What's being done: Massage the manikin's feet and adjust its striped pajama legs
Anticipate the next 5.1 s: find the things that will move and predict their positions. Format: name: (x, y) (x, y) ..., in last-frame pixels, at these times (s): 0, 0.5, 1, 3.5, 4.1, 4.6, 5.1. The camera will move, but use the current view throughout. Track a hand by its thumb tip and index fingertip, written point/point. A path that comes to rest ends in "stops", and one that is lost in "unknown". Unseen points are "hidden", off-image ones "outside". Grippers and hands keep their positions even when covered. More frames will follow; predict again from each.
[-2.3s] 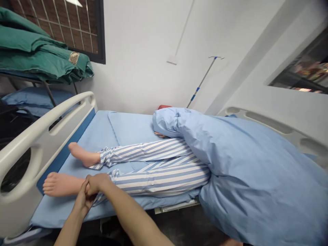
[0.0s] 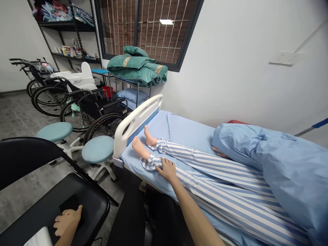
right hand: (157, 166)/(161, 158) (157, 167)/(161, 158) (157, 167)/(161, 158) (147, 141)/(150, 134) (147, 141)/(151, 137) stops

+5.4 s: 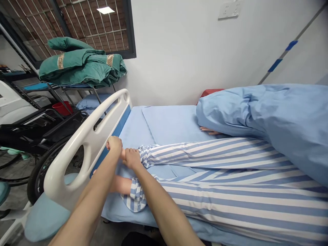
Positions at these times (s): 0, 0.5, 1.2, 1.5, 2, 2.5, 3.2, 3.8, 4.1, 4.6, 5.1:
manikin's left foot: (116, 184) (116, 184) (116, 184) (116, 184) (116, 184) (107, 185) (108, 183) (109, 184) (108, 184) (108, 183) (110, 183)
left hand: (118, 143)/(116, 146) (115, 140)/(114, 141) (114, 145)/(113, 148) (118, 145)/(118, 146) (121, 158)/(124, 149) (100, 178)/(94, 170) (104, 167)/(103, 169) (97, 169)/(97, 170) (98, 171)/(95, 175) (100, 168)/(102, 170) (107, 167)/(106, 166)
right hand: (122, 162)/(127, 153) (121, 162)/(126, 153) (121, 164)/(126, 154) (122, 163)/(127, 153) (124, 164)/(125, 153) (116, 197)/(123, 182) (118, 199)/(124, 182) stops

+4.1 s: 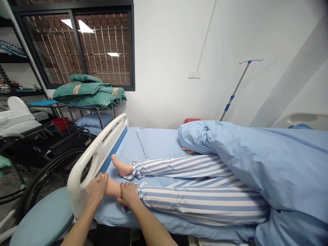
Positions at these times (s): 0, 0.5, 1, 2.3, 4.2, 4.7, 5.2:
manikin's right foot: (121, 167) (121, 167) (121, 167) (121, 167) (118, 162) stops
left hand: (106, 173)/(102, 177) (107, 171)/(106, 174) (111, 172)/(109, 172) (106, 172)/(106, 175) (109, 179)/(107, 179) (121, 165)/(118, 169) (106, 178)/(104, 177)
right hand: (118, 200)/(122, 187) (118, 199)/(122, 186) (118, 200)/(122, 186) (118, 199)/(122, 187) (117, 175)/(121, 163) stops

